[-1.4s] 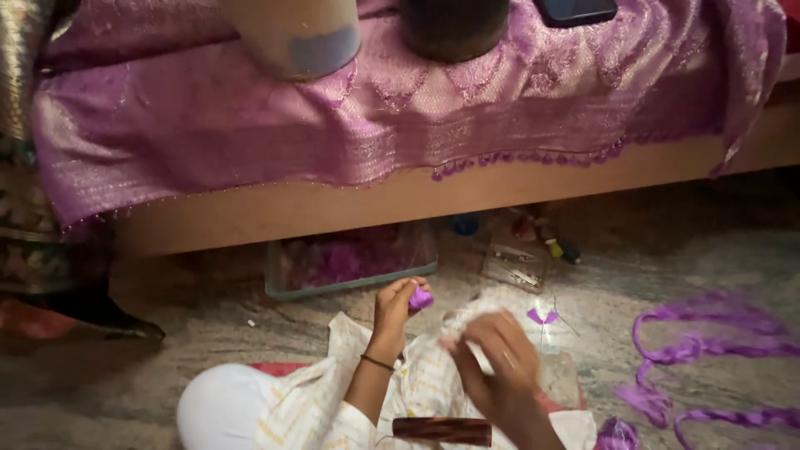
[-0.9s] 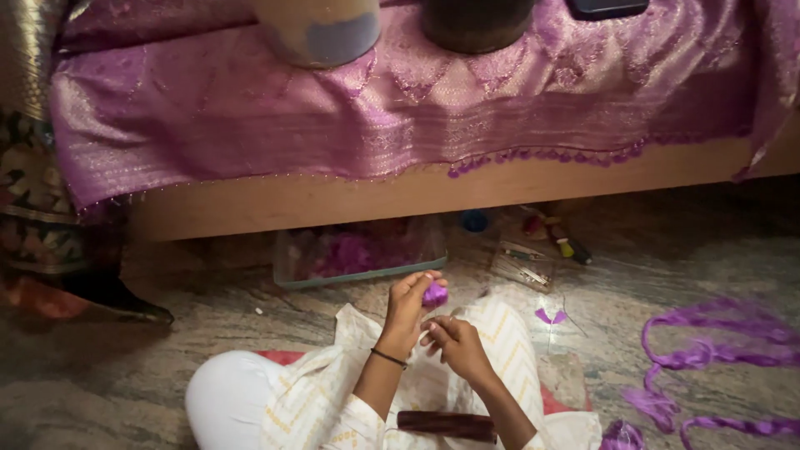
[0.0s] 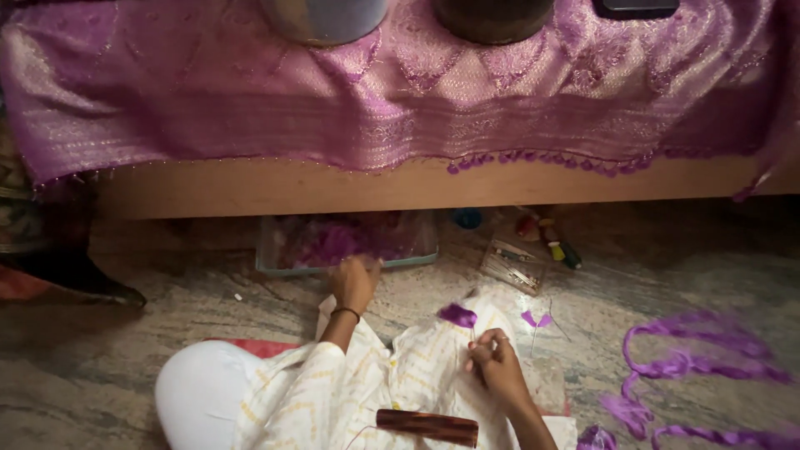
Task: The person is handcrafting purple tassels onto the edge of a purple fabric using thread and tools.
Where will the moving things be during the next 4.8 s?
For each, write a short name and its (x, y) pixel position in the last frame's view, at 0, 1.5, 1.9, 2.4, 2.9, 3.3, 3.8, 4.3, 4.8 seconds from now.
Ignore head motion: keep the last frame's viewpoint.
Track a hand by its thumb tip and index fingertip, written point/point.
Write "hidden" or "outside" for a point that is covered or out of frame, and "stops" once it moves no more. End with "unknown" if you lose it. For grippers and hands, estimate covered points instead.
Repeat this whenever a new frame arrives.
purple thread tassel with needle: (458, 316) (428, 330) (428, 329) (428, 329) (428, 331) (431, 332) (446, 335) (478, 239) hidden
purple silk saree: (400, 87) (402, 87) (401, 88) (406, 85) (404, 94) (413, 93) (431, 87) (433, 106) (435, 102)
left hand: (382, 264)/(374, 269) (459, 175)/(460, 169) (438, 171)/(443, 169) (441, 181)/(444, 179) (440, 176)/(444, 174) (443, 180)/(447, 176) (450, 185)/(452, 184) (460, 189)/(465, 189) (471, 202)/(471, 202)
right hand: (474, 345)/(483, 344) (457, 342)/(450, 343) (457, 340)/(452, 341) (459, 339)/(452, 340) (457, 343)/(452, 344) (459, 347)/(453, 341) (457, 323)/(449, 317) (475, 203)/(472, 193) (487, 193)/(485, 185)

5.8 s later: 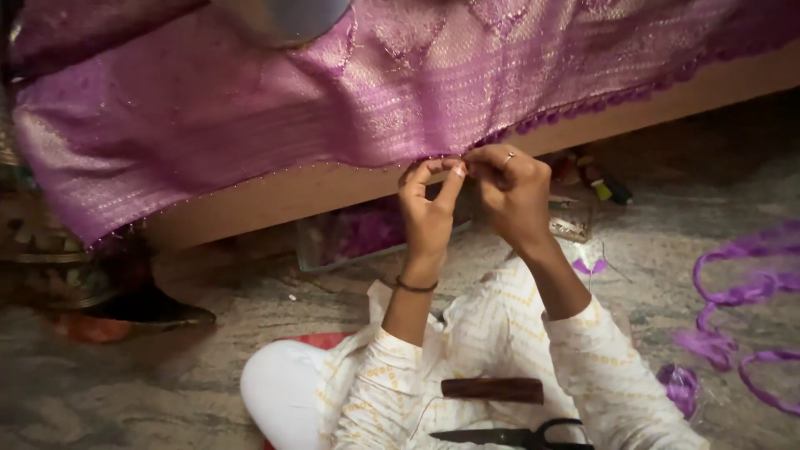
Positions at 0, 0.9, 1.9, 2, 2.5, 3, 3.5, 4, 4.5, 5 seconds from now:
purple thread tassel with needle: hidden hidden (466, 191) (471, 187) (480, 174) (469, 181) (460, 175) hidden hidden hidden
purple silk saree: (400, 87) (393, 101) (368, 95) (365, 96) (384, 84) (383, 76) (386, 79) (383, 82) (387, 74) (382, 71)
left hand: (459, 169)/(460, 168) (459, 175)/(460, 174) (465, 181)/(464, 152) (472, 179)/(474, 154) (467, 148)/(484, 133) (471, 144)/(486, 144) (462, 143)/(479, 137) (470, 129)/(479, 113) (482, 135)/(494, 114) (476, 142)/(492, 116)
right hand: (479, 165)/(472, 153) (474, 169)/(469, 161) (488, 157)/(481, 159) (488, 158)/(487, 160) (478, 137)/(470, 133) (480, 131)/(475, 126) (470, 118)/(461, 112) (469, 123)/(450, 113) (491, 112)/(475, 109) (490, 114)/(475, 112)

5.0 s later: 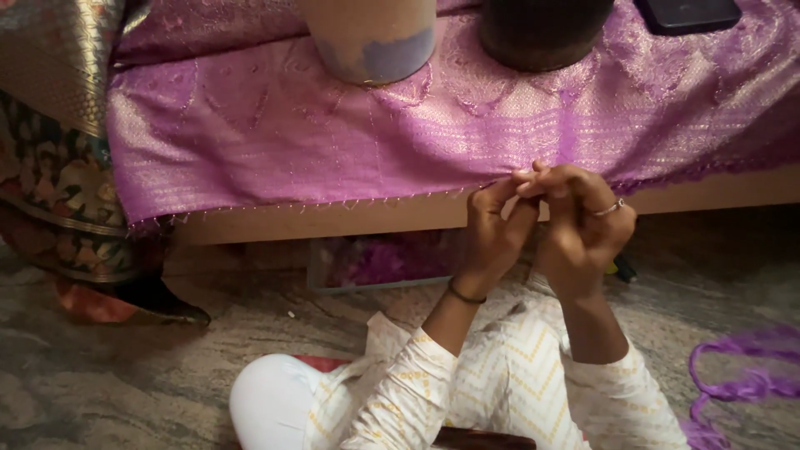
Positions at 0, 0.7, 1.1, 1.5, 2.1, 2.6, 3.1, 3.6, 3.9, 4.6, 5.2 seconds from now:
purple thread tassel with needle: hidden (528, 215) (526, 220) (514, 231) (530, 234) (524, 234) (512, 201) (529, 229) (538, 196) (522, 190) (534, 205)
purple silk saree: (456, 125) (458, 122) (450, 125) (455, 125) (465, 127) (468, 127) (460, 131) (462, 132) (453, 129) (466, 129) (469, 136)
left hand: (528, 201)/(548, 182) (526, 194)/(541, 187) (522, 199)/(537, 181) (508, 199)/(523, 186) (530, 190)/(542, 187) (529, 192)/(546, 188) (535, 180)/(533, 176) (529, 187)/(546, 184) (522, 185)/(538, 187) (508, 202)/(529, 207) (518, 212)/(517, 190)
right hand: (554, 181)/(544, 176) (558, 165)/(542, 163) (554, 163)/(539, 164) (544, 161)/(528, 165) (552, 158)/(540, 150) (560, 159)/(549, 155) (547, 161)/(546, 154) (556, 176)/(545, 172) (562, 159)/(556, 153) (560, 143)/(553, 139) (582, 192)/(570, 186)

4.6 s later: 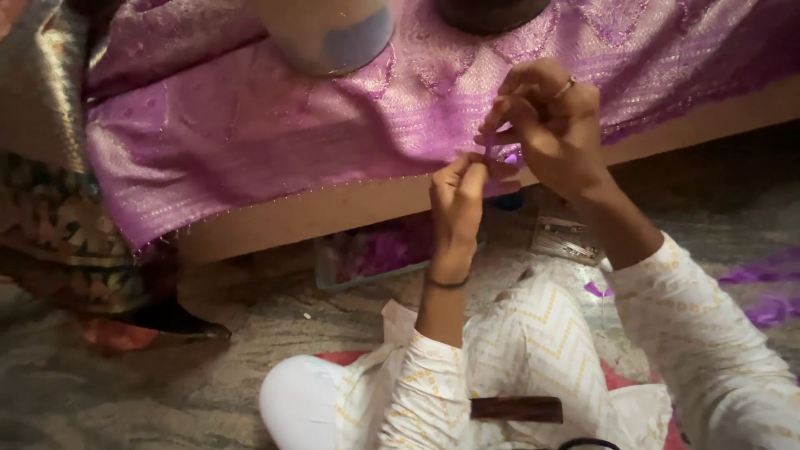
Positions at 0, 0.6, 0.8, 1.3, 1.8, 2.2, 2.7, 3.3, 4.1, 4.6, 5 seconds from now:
purple thread tassel with needle: (489, 150) (500, 162) (501, 185) (491, 197) (499, 201) (505, 197) (507, 193) (497, 203) (489, 206) (500, 204) (496, 204)
brown comb: (514, 409) (514, 409) (514, 409) (514, 409) (514, 409) (514, 409) (514, 409) (514, 409) (514, 409) (494, 416) (608, 201)
purple silk saree: (425, 100) (427, 107) (423, 111) (409, 116) (407, 121) (415, 116) stops
left hand: (480, 165)/(502, 166) (489, 173)/(485, 151) (492, 176)/(481, 176) (487, 192)/(474, 195) (472, 200)/(470, 187) (494, 182)/(513, 182) (491, 190)/(497, 187) (488, 202)/(502, 200) (488, 193)/(497, 192) (492, 184)/(506, 187) (490, 183)/(503, 186)
right hand: (513, 95)/(504, 92) (540, 139)/(528, 136) (514, 227)/(512, 219) (514, 196)/(507, 184) (502, 197)/(492, 202) (514, 204)/(498, 211) (546, 226)/(535, 234) (516, 217)/(503, 210) (498, 218)/(495, 208) (488, 414)/(479, 409) (554, 216)/(541, 203)

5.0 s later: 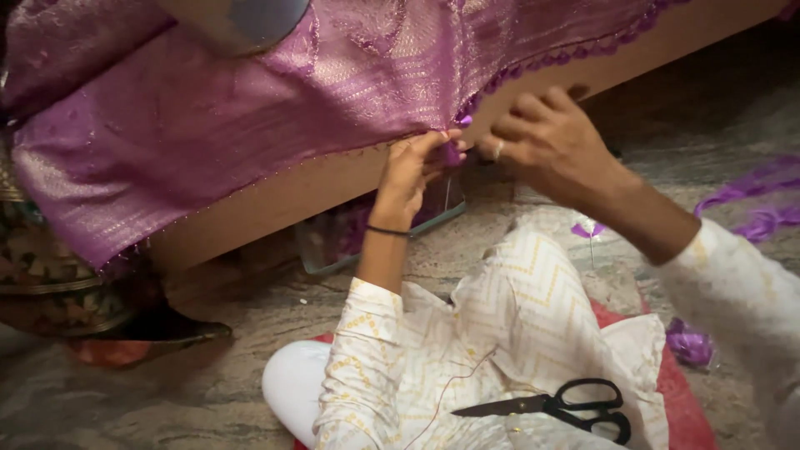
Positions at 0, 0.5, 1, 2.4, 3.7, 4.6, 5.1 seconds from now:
purple thread tassel with needle: (451, 153) (453, 157) (448, 155) (443, 149) (431, 125) (423, 120) (418, 117)
brown comb: (531, 121) (494, 129) (506, 132) (497, 309) stops
purple silk saree: (350, 81) (349, 84) (347, 78) (338, 79) (341, 53) (329, 54) (323, 61)
left hand: (440, 133)/(456, 133) (439, 133)/(454, 134) (437, 133)/(450, 134) (439, 142)/(449, 140) (434, 128)/(440, 127) (429, 130)/(425, 125) (420, 119)/(427, 120)
right hand: (503, 152)/(486, 141) (506, 134)/(494, 125) (512, 150)/(497, 140) (533, 288)/(522, 285) (462, 131)/(459, 116) (286, 77)/(287, 78) unknown

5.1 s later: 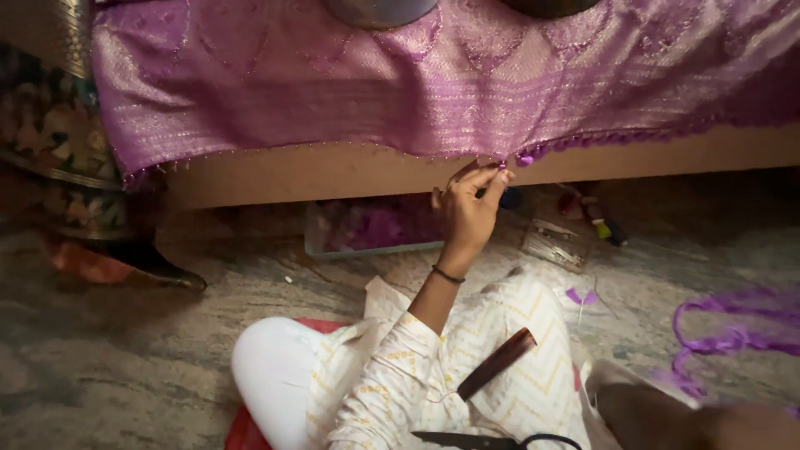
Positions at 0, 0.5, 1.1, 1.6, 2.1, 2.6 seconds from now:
purple silk saree: (438, 81) (442, 76) (446, 72) (445, 76) (444, 102) (447, 112)

